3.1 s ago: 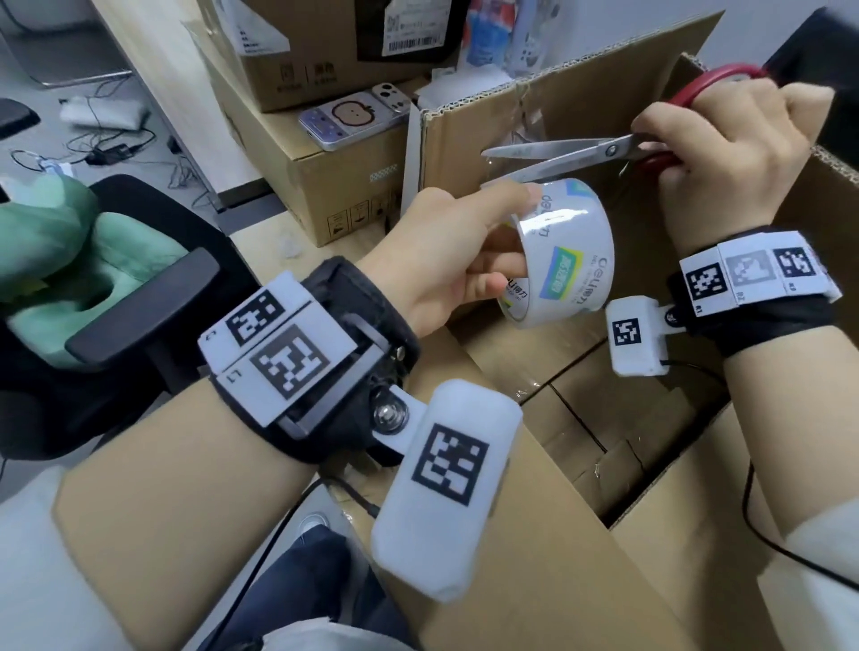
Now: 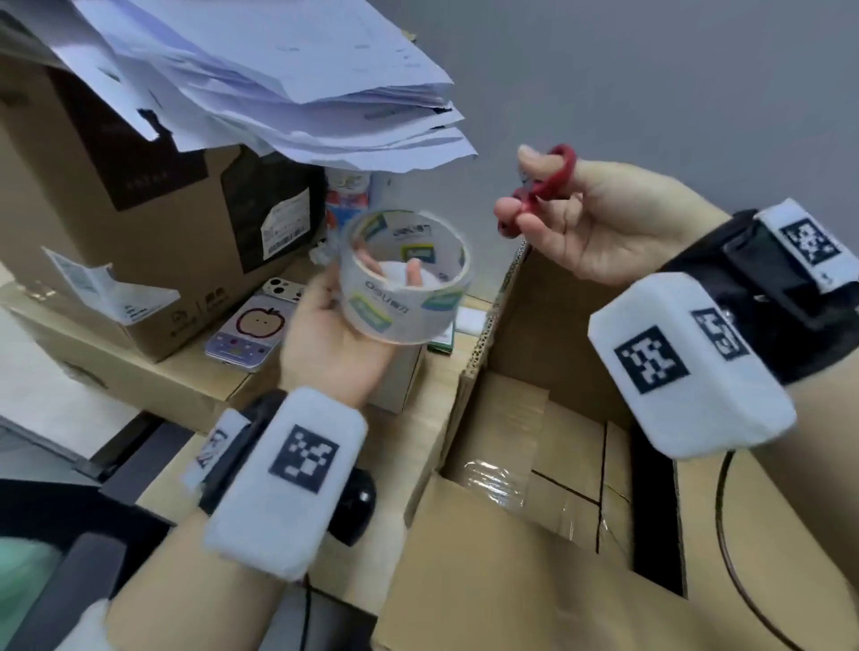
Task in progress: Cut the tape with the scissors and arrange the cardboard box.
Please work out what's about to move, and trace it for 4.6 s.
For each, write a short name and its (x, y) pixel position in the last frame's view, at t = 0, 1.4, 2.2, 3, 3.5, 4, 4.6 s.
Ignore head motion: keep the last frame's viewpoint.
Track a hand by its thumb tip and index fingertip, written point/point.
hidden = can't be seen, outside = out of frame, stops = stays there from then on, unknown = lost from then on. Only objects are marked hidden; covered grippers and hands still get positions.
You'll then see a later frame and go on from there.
red-handled scissors: (534, 188) hidden (381, 281) stops
roll of clear tape: (404, 275) (320, 479) stops
large brown cardboard box: (577, 477) (577, 477) (587, 499) (596, 493) (585, 474) (605, 446) (605, 438)
left hand: (317, 300)/(381, 279) (401, 220)/(396, 226) (525, 316)/(548, 258) (473, 454)/(536, 430) (472, 444)/(538, 392) (466, 407)/(462, 399) (595, 351)/(644, 267)
right hand: (523, 141)/(525, 171) (394, 222)/(395, 224) (656, 358)/(681, 318) (649, 347)/(634, 312) unknown

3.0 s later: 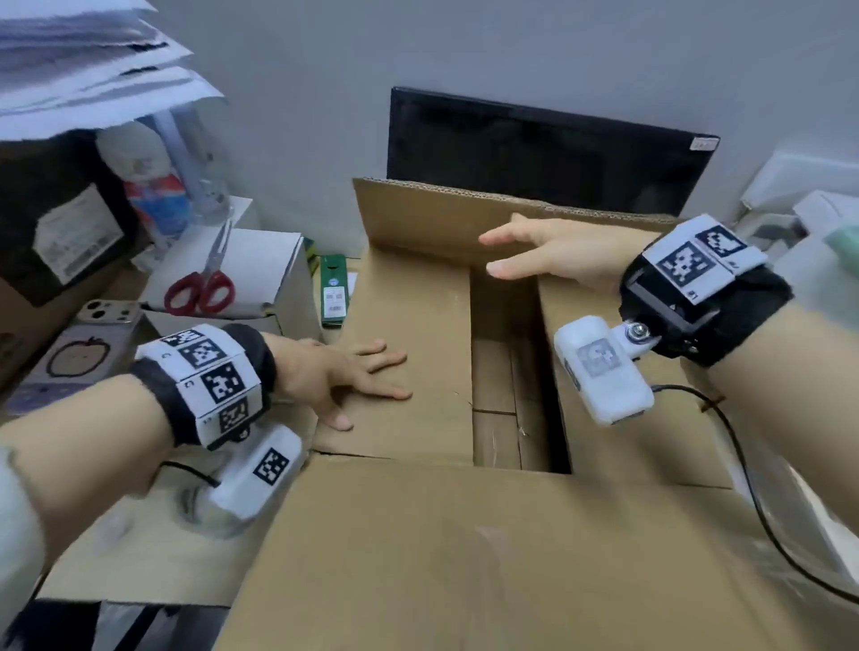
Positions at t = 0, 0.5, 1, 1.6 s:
large brown cardboard box: (497, 423) (500, 422) (509, 405) (525, 376)
left hand: (350, 428)/(412, 384) (349, 418)/(409, 344) (336, 382)/(332, 375) (452, 287)/(474, 186)

